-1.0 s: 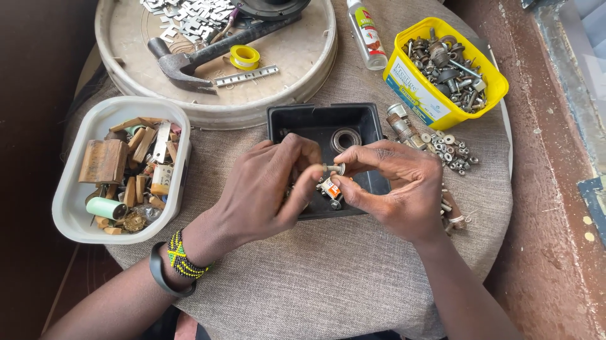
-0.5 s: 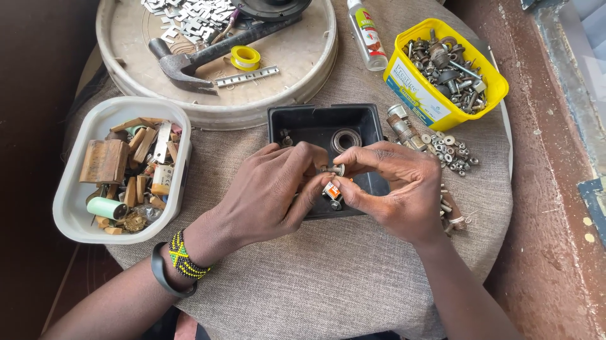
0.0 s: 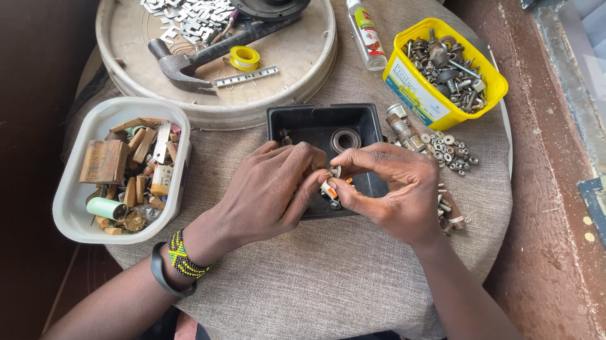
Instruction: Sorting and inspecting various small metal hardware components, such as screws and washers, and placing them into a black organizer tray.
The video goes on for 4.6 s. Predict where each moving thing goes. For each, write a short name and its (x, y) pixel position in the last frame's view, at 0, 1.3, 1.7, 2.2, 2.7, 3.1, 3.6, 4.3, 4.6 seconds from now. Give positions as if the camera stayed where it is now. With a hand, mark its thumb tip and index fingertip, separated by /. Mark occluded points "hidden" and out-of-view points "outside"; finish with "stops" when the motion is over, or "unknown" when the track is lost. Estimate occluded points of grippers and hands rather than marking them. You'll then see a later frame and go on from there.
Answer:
silver bolt: (331, 171) hidden (347, 207) (429, 195) hidden hidden hidden hidden hidden
small screw with washer: hidden hidden hidden hidden hidden hidden (317, 156) (314, 140) (318, 140)
left hand: (326, 172)/(327, 167) (320, 171)/(295, 189) (344, 222)/(328, 207) (284, 157)/(300, 172) (272, 142)/(286, 169) (288, 148)/(276, 173) (303, 147)/(300, 146) (319, 149)/(305, 138) (305, 140)/(309, 134)
right hand: (337, 179)/(337, 176) (471, 146)/(465, 131) (350, 230)/(354, 196) (451, 205)/(442, 192) (370, 199)/(362, 185) (332, 180)/(319, 165) (320, 155)/(323, 152) (321, 145)/(315, 145) (321, 148)/(317, 141)

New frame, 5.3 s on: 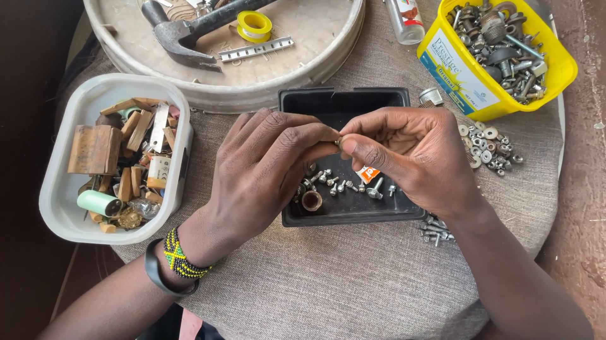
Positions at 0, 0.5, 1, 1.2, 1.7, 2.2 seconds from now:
left hand: (332, 148)/(332, 133) (317, 139)/(321, 140) (330, 157)/(323, 163) (329, 152)/(321, 166) (326, 148)/(322, 161) (328, 150)/(323, 162)
right hand: (343, 143)/(339, 141) (343, 148)/(338, 150) (336, 153)/(341, 139) (334, 154)/(340, 140) (336, 150)/(338, 146) (333, 156)/(335, 140)

